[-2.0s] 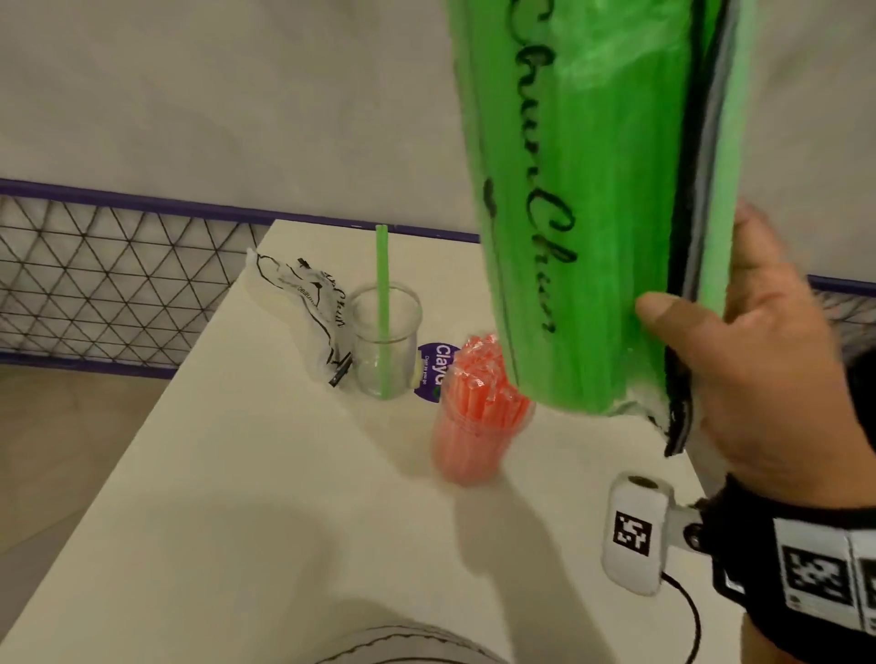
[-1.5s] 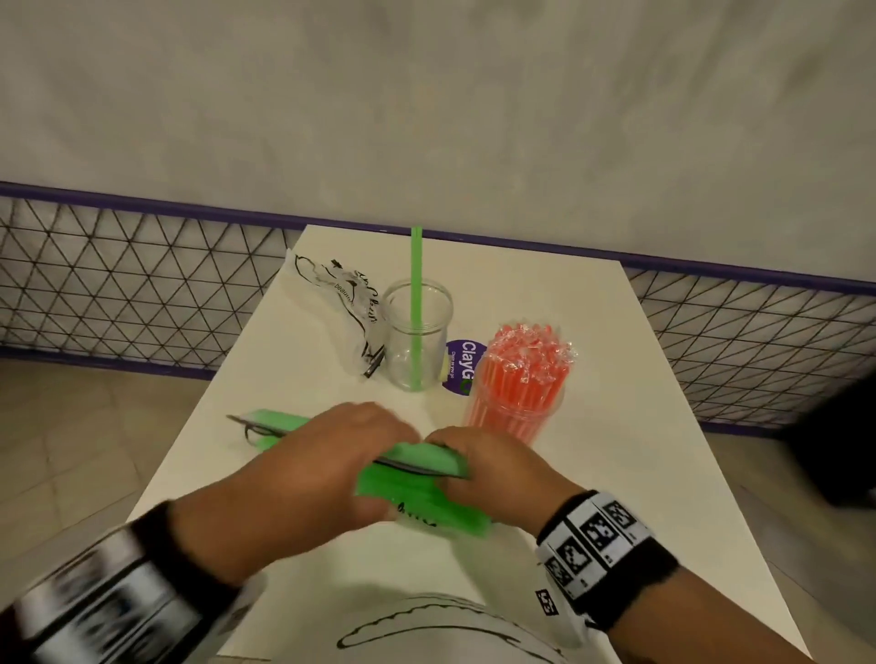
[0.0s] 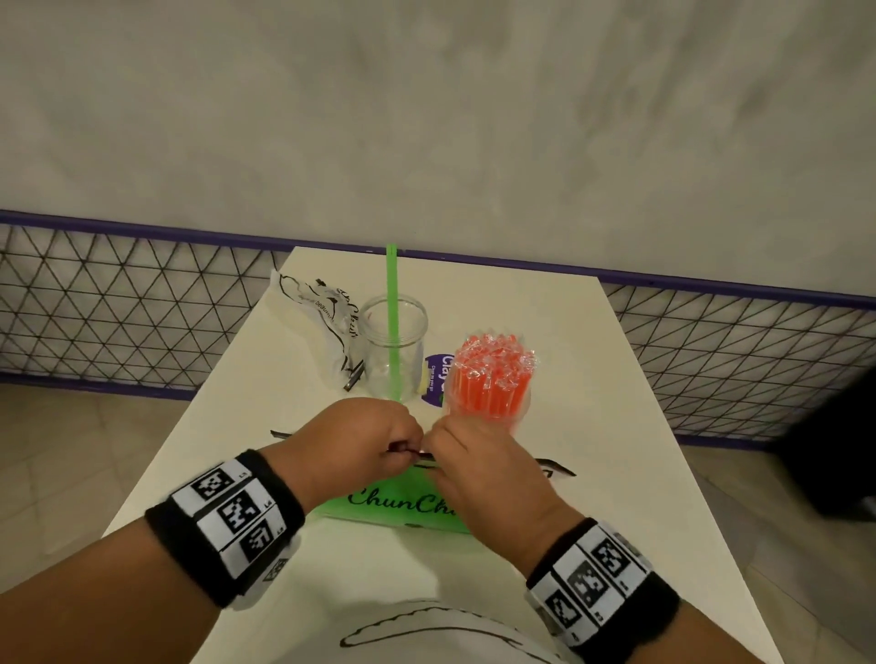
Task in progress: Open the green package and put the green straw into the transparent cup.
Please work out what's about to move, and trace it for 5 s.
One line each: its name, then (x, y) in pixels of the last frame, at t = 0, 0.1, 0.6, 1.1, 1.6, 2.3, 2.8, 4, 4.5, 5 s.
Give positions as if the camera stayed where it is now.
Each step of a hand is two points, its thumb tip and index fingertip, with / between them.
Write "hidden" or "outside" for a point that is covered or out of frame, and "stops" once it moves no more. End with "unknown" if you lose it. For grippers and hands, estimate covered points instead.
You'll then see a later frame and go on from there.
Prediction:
green zip package of straws: (418, 490) (417, 498) (421, 490) (396, 502) (399, 493) (398, 488) (395, 492) (407, 485) (359, 460) (359, 460)
bunch of green straws: hidden hidden hidden hidden hidden hidden hidden (378, 483) (420, 365) (482, 318)
left hand: (413, 457)/(405, 457) (411, 463)/(404, 461) (327, 446)/(322, 440) (402, 462)/(405, 448) (391, 467)/(397, 447) (367, 465)/(408, 439) (331, 510)/(371, 438) (334, 498)/(368, 474) (370, 422)/(366, 415) (401, 357)/(376, 349)
right hand: (440, 475)/(430, 460) (448, 480)/(430, 464) (469, 467)/(449, 454) (450, 477)/(428, 458) (422, 471)/(415, 474) (386, 502)/(389, 479) (408, 537)/(401, 453) (402, 489)/(390, 477) (400, 386)/(397, 396) (461, 277)/(446, 282)

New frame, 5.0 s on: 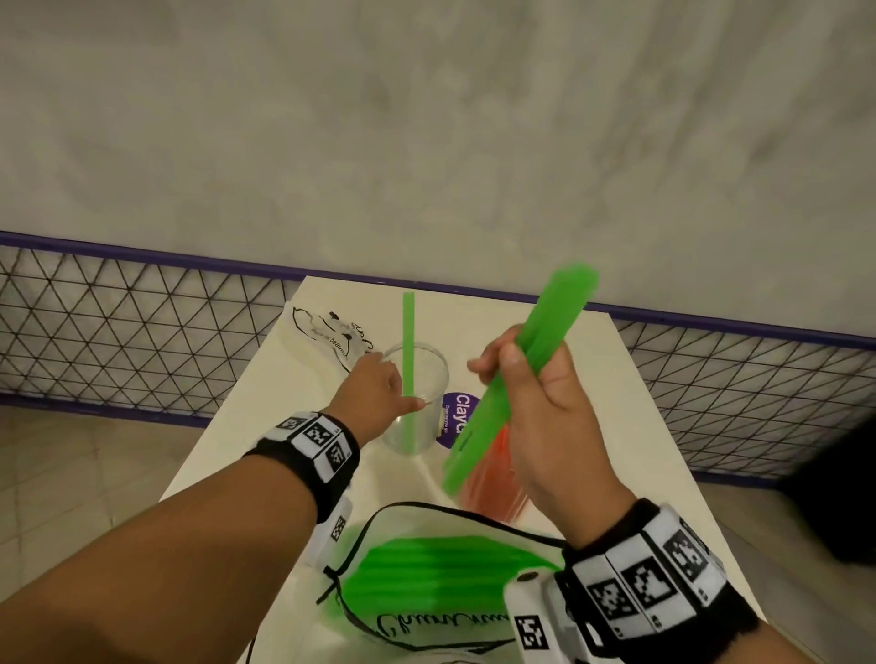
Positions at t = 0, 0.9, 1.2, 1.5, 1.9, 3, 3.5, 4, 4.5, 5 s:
green zip package of straws: (445, 578) (445, 578) (411, 608) (419, 608) (428, 604) (452, 570) (446, 582) (447, 584) (447, 584) (439, 589)
transparent plastic cup: (412, 398) (407, 442) (411, 439) (411, 439) (411, 439) (411, 439) (411, 439) (409, 446) (412, 453) (415, 442)
single green straw: (408, 370) (409, 404) (408, 404) (408, 404) (408, 404) (408, 404) (408, 404) (408, 404) hidden hidden
bunch of green straws: (520, 379) (396, 411) (394, 412) (394, 412) (394, 412) (394, 412) (394, 412) (394, 412) hidden hidden
bunch of green straws: hidden hidden hidden hidden hidden hidden (397, 520) (505, 302) (420, 397) hidden
left hand: (421, 403)/(396, 396) (407, 442)/(365, 394) (361, 649)/(390, 596) (402, 643)/(423, 553) (392, 516)/(398, 522) (351, 580)/(390, 541) (373, 552)/(384, 520) (428, 439)/(386, 371) (433, 437)/(415, 384) (381, 558)/(382, 460)
right hand: (505, 342)/(491, 349) (422, 417)/(453, 344) (476, 647)/(423, 573) (447, 572)/(430, 552) (436, 567)/(410, 560) (407, 554)/(389, 524) (406, 521)/(396, 518) (504, 255)/(502, 249) (422, 393)/(439, 377) (388, 530)/(374, 533)

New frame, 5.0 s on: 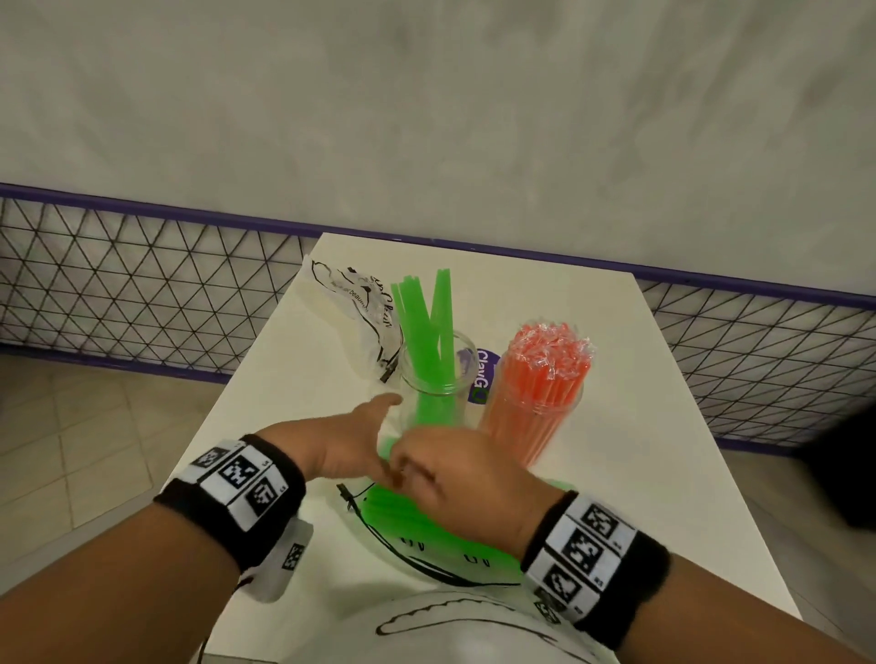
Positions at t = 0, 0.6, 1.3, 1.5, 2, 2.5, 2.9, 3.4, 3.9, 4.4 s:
green zip package of straws: (458, 523) (471, 519) (477, 498) (480, 496) (473, 508) (466, 518) (466, 518) (466, 518) (466, 518) (474, 508)
bunch of green straws: hidden hidden hidden hidden (445, 412) (511, 239) (456, 343) hidden hidden hidden
left hand: (403, 495)/(402, 407) (376, 520)/(407, 447) (375, 528)/(407, 454) (383, 514)/(405, 460) (404, 507)/(394, 456) (468, 394)/(430, 321) (475, 388)/(443, 323) (465, 391)/(409, 315) (423, 406)/(397, 372) (395, 476)/(411, 475)
right hand: (411, 465)/(398, 469) (410, 515)/(420, 476) (437, 494)/(420, 479) (449, 489)/(431, 484) (440, 437)/(435, 439) (501, 219)/(495, 202) (417, 329)/(491, 290) (436, 289)/(446, 300) (409, 314)/(468, 232) (435, 503)/(423, 503)

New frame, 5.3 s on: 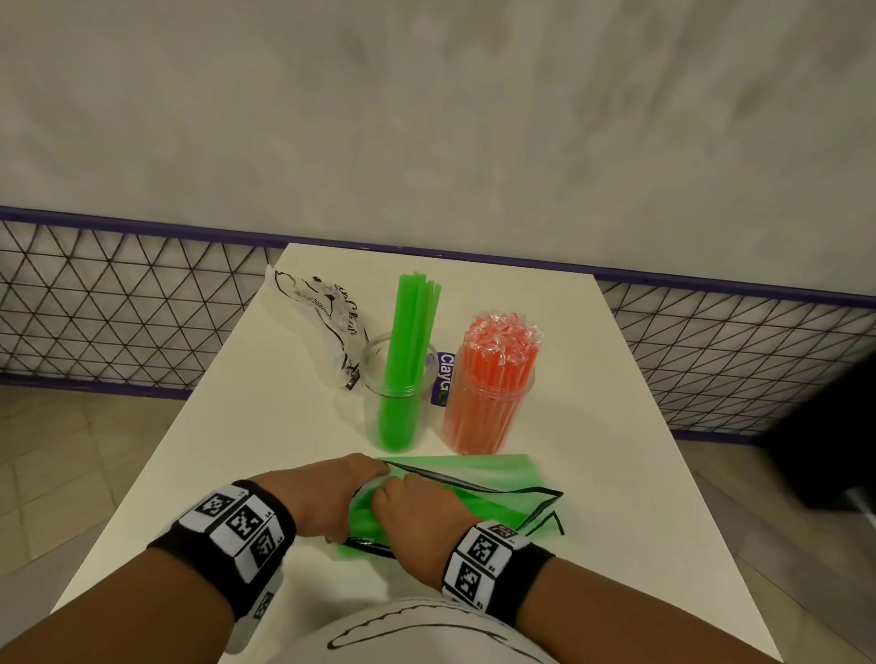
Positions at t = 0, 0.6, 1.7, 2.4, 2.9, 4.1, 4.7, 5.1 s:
green zip package of straws: (449, 501) (425, 503) (431, 512) (431, 512) (431, 512) (449, 506) (426, 521) (426, 521)
bunch of green straws: hidden (400, 432) (419, 338) hidden hidden hidden hidden hidden
bunch of green straws: hidden hidden hidden hidden hidden hidden (481, 266) (441, 317)
left hand: (338, 538)/(386, 482) (375, 509)/(392, 456) (425, 393)/(373, 332) (427, 393)/(368, 331) (432, 396)/(373, 329) (355, 555)/(396, 485) (411, 412)/(358, 325) (436, 392)/(393, 358)
right hand: (403, 518)/(390, 503) (404, 449)/(396, 449) (365, 331)/(449, 294) (367, 314)/(421, 222) (402, 306)/(401, 246) (419, 508)/(398, 504) (468, 223)/(461, 220) (434, 281)/(432, 282)

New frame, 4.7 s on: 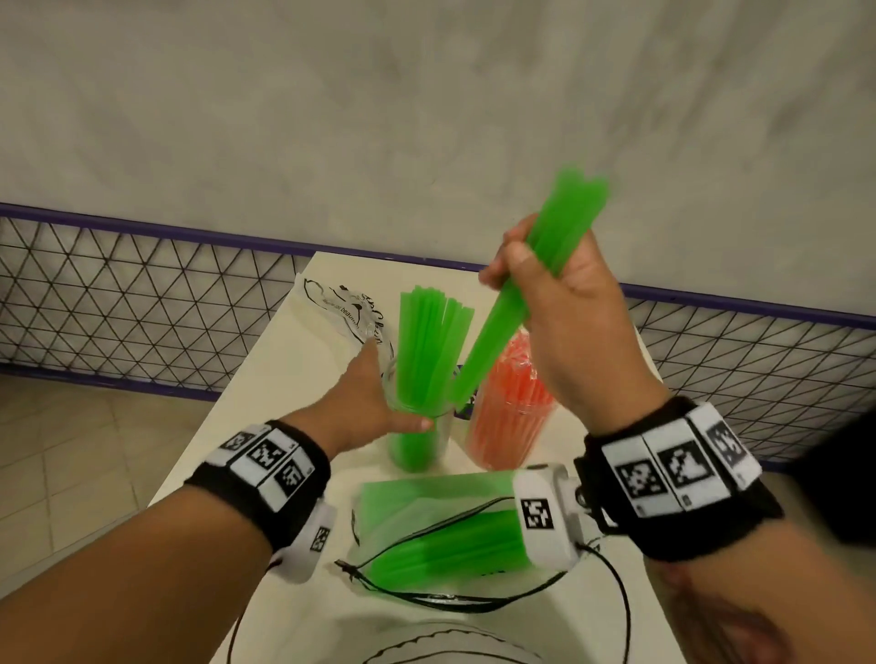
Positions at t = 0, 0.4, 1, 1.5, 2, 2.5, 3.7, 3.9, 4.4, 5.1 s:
green zip package of straws: (458, 537) (458, 537) (458, 537) (458, 537) (479, 536) (480, 535) (465, 539) stops
bunch of green straws: (524, 285) (474, 332) (424, 362) hidden hidden hidden hidden hidden hidden hidden
bunch of green straws: hidden hidden hidden hidden hidden hidden (506, 336) (509, 286) (433, 369) hidden
left hand: (439, 426)/(387, 336) (463, 407)/(418, 370) (453, 413)/(408, 353) (434, 410)/(353, 333) (405, 571)/(393, 488) (376, 580)/(398, 494) (431, 356)/(410, 330) (406, 340)/(377, 322) (449, 420)/(415, 358) (442, 421)/(380, 365)
right hand: (512, 242)/(507, 239) (468, 296)/(466, 297) (410, 344)/(425, 318) (427, 377)/(458, 315) (441, 555)/(417, 537) (445, 549)/(418, 525) (482, 308)/(480, 295) (487, 256)/(487, 243) (419, 342)/(449, 305) (436, 410)/(483, 340)

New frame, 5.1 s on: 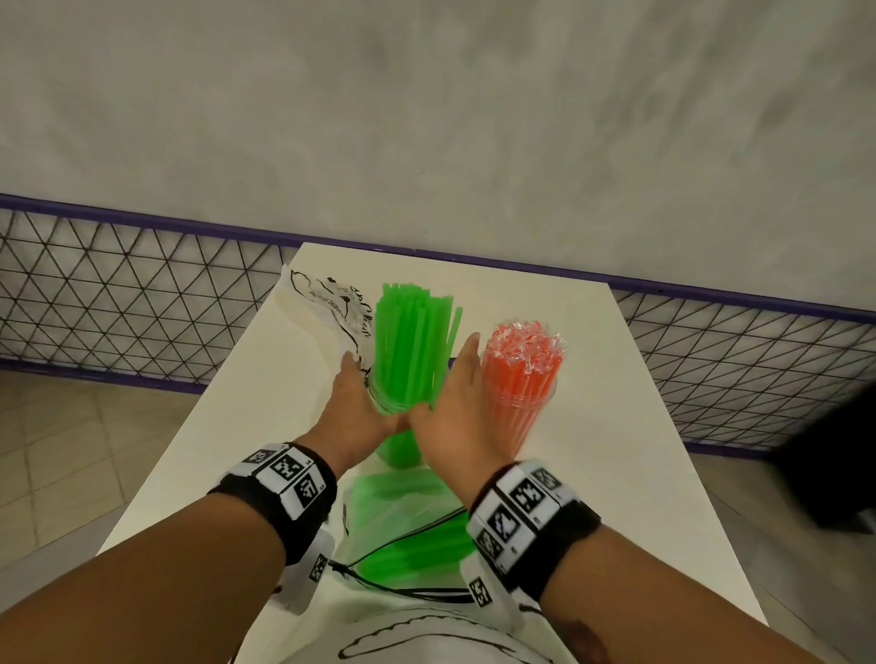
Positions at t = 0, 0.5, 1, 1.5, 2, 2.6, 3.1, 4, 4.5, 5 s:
green zip package of straws: (438, 534) (460, 527) (460, 528) (462, 530) (447, 536) (435, 536) (435, 536) (435, 536) (455, 531) (456, 520)
bunch of green straws: hidden hidden hidden hidden (429, 432) (453, 316) (420, 349) hidden hidden hidden
left hand: (429, 415)/(367, 359) (375, 575)/(395, 497) (355, 555)/(401, 498) (354, 571)/(399, 486) (391, 529)/(368, 472) (438, 404)/(405, 338) (431, 403)/(400, 345) (428, 376)/(379, 338) (377, 566)/(391, 490) (354, 564)/(389, 497)
right hand: (422, 405)/(470, 334) (419, 559)/(407, 554) (432, 551)/(412, 539) (419, 536)/(395, 509) (420, 453)/(409, 425) (439, 283)/(443, 275) (396, 295)/(447, 218) (376, 427)/(388, 444) (414, 550)/(393, 511) (413, 518)/(394, 495)

